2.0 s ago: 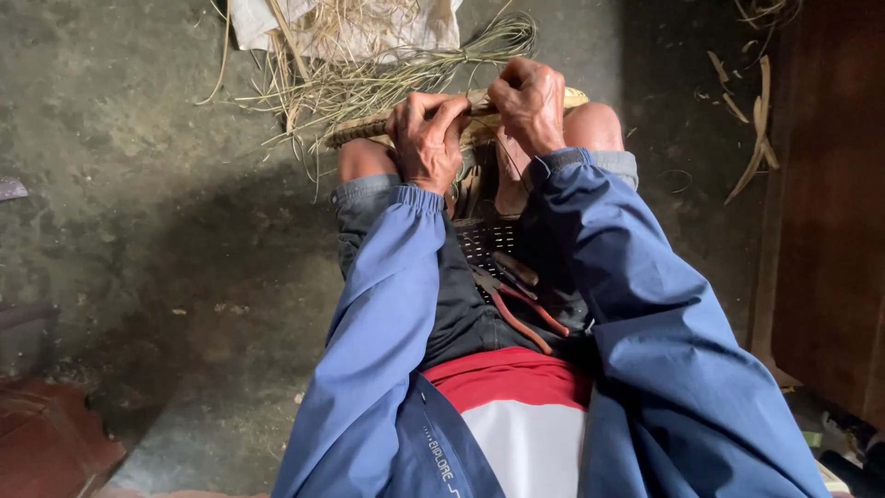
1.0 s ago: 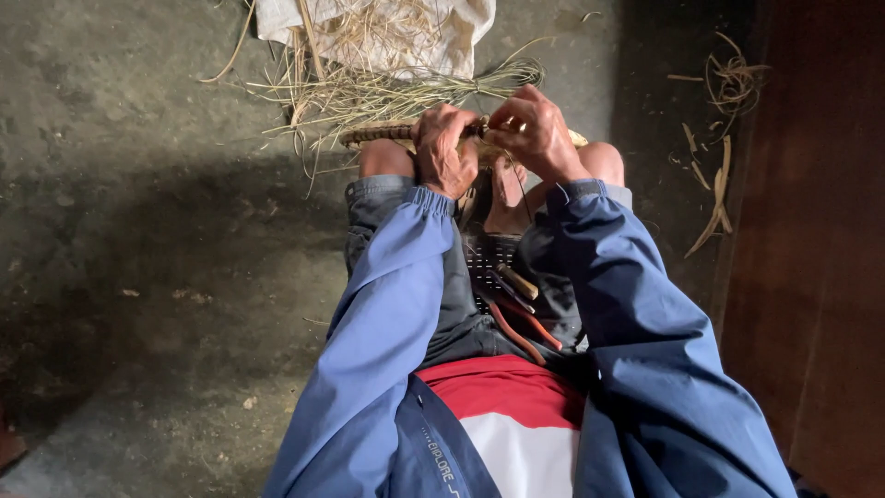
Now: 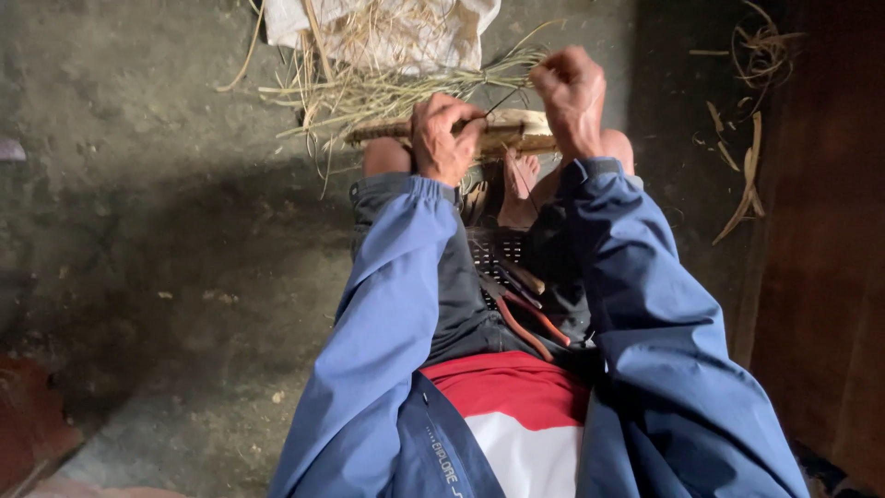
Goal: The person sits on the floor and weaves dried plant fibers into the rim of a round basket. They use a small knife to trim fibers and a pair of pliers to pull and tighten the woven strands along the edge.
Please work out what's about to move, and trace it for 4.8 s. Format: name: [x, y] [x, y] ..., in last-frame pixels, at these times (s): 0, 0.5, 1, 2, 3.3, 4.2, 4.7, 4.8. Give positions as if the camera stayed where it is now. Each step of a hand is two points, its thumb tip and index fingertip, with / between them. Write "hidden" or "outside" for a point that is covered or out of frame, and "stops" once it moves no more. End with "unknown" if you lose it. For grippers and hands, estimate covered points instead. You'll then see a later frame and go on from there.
round woven basket tray: [473, 131] [487, 132] [492, 130] [495, 131] [497, 122] [497, 138] [485, 149] [480, 149]
thin binding strand: [509, 95] [486, 118] [489, 115] [499, 110] [531, 102] hidden hidden hidden
left hand: [484, 120]/[475, 119] [481, 129]/[478, 116] [476, 112]/[473, 109] [485, 127]/[492, 108] [493, 123]/[495, 111] [464, 157]/[474, 121] [456, 156]/[459, 110] [451, 155]/[456, 109]
right hand: [537, 73]/[542, 77] [513, 106]/[517, 112] [510, 106]/[516, 108] [535, 99]/[533, 103] [598, 93]/[592, 96] [593, 141]/[599, 137] [511, 148]/[531, 109] [493, 145]/[513, 109]

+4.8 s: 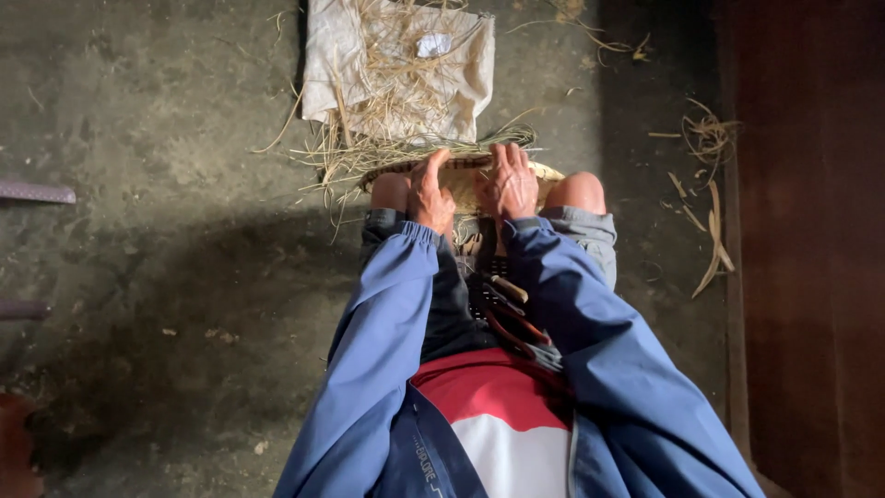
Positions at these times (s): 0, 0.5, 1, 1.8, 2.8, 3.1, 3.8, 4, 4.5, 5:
round woven basket tray: [466, 183] [460, 176] [460, 178] [461, 179] [475, 176] [480, 170] [477, 167] [479, 159] [478, 71] [486, 14]
bundle of green fiber strips: [415, 152] [415, 152] [415, 152] [415, 152] [415, 152] [415, 152] [415, 152] [415, 152] [415, 152] [328, 59]
left hand: [443, 188]/[447, 150] [445, 187]/[448, 147] [446, 184]/[452, 147] [450, 189]/[453, 162] [443, 183]/[451, 157] [448, 182]/[456, 160] [443, 186]/[450, 159] [440, 180]/[451, 154] [399, 56]/[404, 42] [412, 18]/outside
right hand: [477, 180]/[492, 152] [479, 175]/[490, 158] [478, 174]/[491, 162] [487, 243]/[485, 236] [495, 235]/[494, 228] [503, 238]/[501, 231] [507, 215]/[506, 214] [511, 194]/[513, 213] [643, 78]/[582, 159] [492, 70]/[486, 102]

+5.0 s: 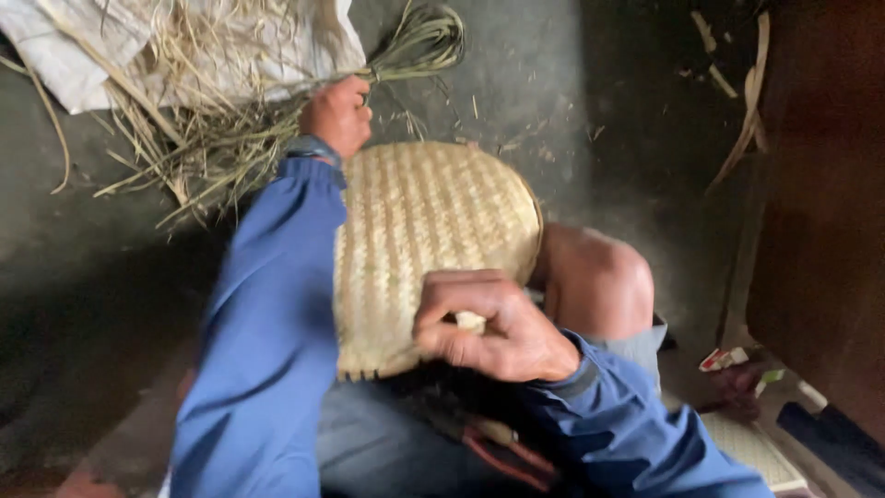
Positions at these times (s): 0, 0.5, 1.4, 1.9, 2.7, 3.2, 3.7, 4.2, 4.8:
round woven basket tray: [408, 256] [396, 322] [478, 264] [486, 234] [468, 230] stops
bundle of green fiber strips: [297, 118] [314, 165] [399, 215] [396, 222] [379, 220] [374, 212] [373, 215] stops
left hand: [362, 114]/[369, 94] [381, 143]/[378, 117] [407, 226]/[420, 207] [414, 258]/[434, 240] [413, 283]/[433, 271] [405, 282]/[415, 259] stops
right hand: [421, 337]/[426, 343] [454, 349]/[455, 342] [517, 242]/[514, 232] [555, 234]/[560, 228] [511, 287]/[519, 280] [523, 282]/[526, 271] [515, 287]/[519, 279] [511, 286]/[514, 277] [506, 297]/[508, 282]

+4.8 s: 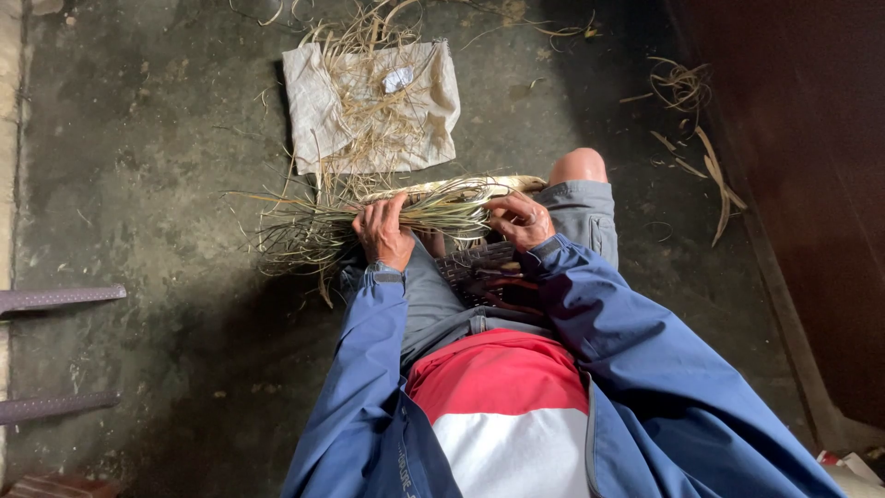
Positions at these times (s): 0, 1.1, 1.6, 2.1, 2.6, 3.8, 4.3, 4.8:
bundle of green fiber strips: [378, 217] [377, 219] [377, 219] [379, 219] [384, 212] [322, 210] [326, 142] [417, 120]
long green fiber strip: hidden hidden [481, 205] [524, 178] [616, 179] [671, 242] [734, 275] [689, 214]
left hand: [399, 229]/[405, 196] [397, 230]/[406, 197] [401, 232]/[408, 199] [386, 224]/[393, 196] [375, 211]/[380, 189] [334, 216]/[302, 237] [331, 170]/[307, 162] [415, 172]/[385, 139]
right hand: [486, 220]/[486, 206] [488, 214]/[487, 200] [489, 209]/[490, 201] [575, 174]/[575, 175] [700, 174]/[701, 173] [850, 340]/[825, 333] [722, 271]/[729, 278] [628, 235]/[642, 236]

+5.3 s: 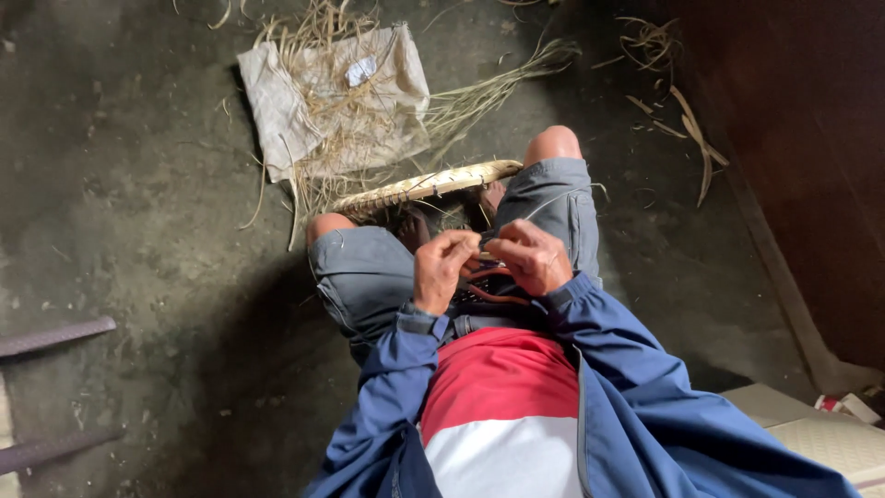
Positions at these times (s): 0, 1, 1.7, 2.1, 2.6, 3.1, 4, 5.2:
long green fiber strip: [505, 232] [404, 228] [365, 241] [391, 253] [411, 267] [421, 214] [409, 209] [416, 230]
small wooden-handled knife: [482, 256] [482, 256] [482, 256] [482, 256] [482, 256] [482, 256] [446, 231] [511, 242]
left hand: [476, 239]/[476, 236] [308, 256]/[317, 251] [301, 266]/[310, 258] [374, 251]/[385, 251] [401, 254]/[406, 266] [348, 244]/[350, 249] [385, 217]/[386, 218] [320, 262]/[320, 272]
right hand: [499, 248]/[489, 253] [524, 196]/[522, 192] [531, 191]/[528, 179] [431, 252]/[425, 242] [438, 272]/[443, 280] [489, 205]/[484, 203] [442, 238]/[430, 232] [509, 183]/[512, 207]

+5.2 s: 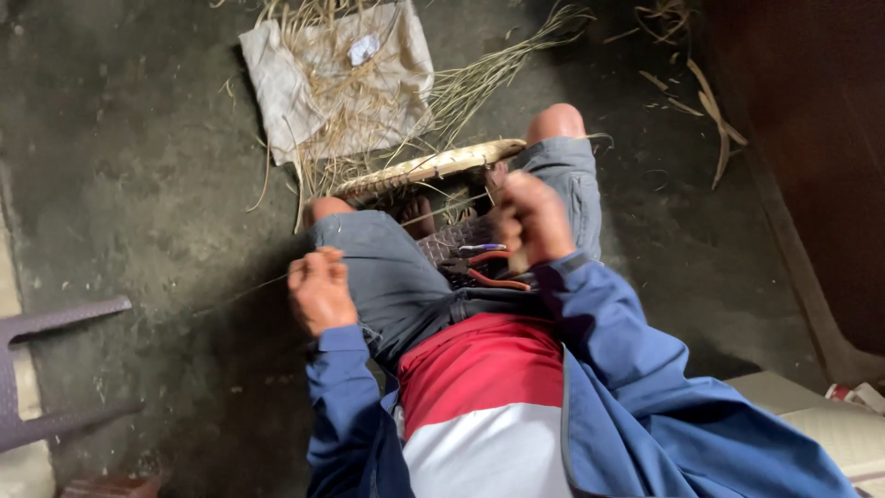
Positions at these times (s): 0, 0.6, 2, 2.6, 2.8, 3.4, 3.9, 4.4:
long green fiber strip: [415, 220] [515, 194] [457, 192] [469, 224] [468, 228] [432, 233] [424, 217] [434, 233]
small wooden-handled knife: [510, 232] [510, 242] [522, 226] [484, 258] [485, 262] [518, 253] [496, 245] [469, 260]
left hand: [321, 252]/[321, 261] [471, 237]/[476, 226] [330, 239]/[346, 221] [460, 235]/[458, 230] [461, 240]/[460, 240] [319, 259]/[319, 264] [368, 235]/[370, 236] [419, 240]/[420, 242]
right hand: [508, 173]/[511, 197] [502, 198]/[503, 221] [518, 180]/[517, 201] [472, 225]/[472, 242] [477, 220]/[477, 238] [522, 198]/[527, 225] [487, 222]/[480, 226] [451, 244]/[444, 242]

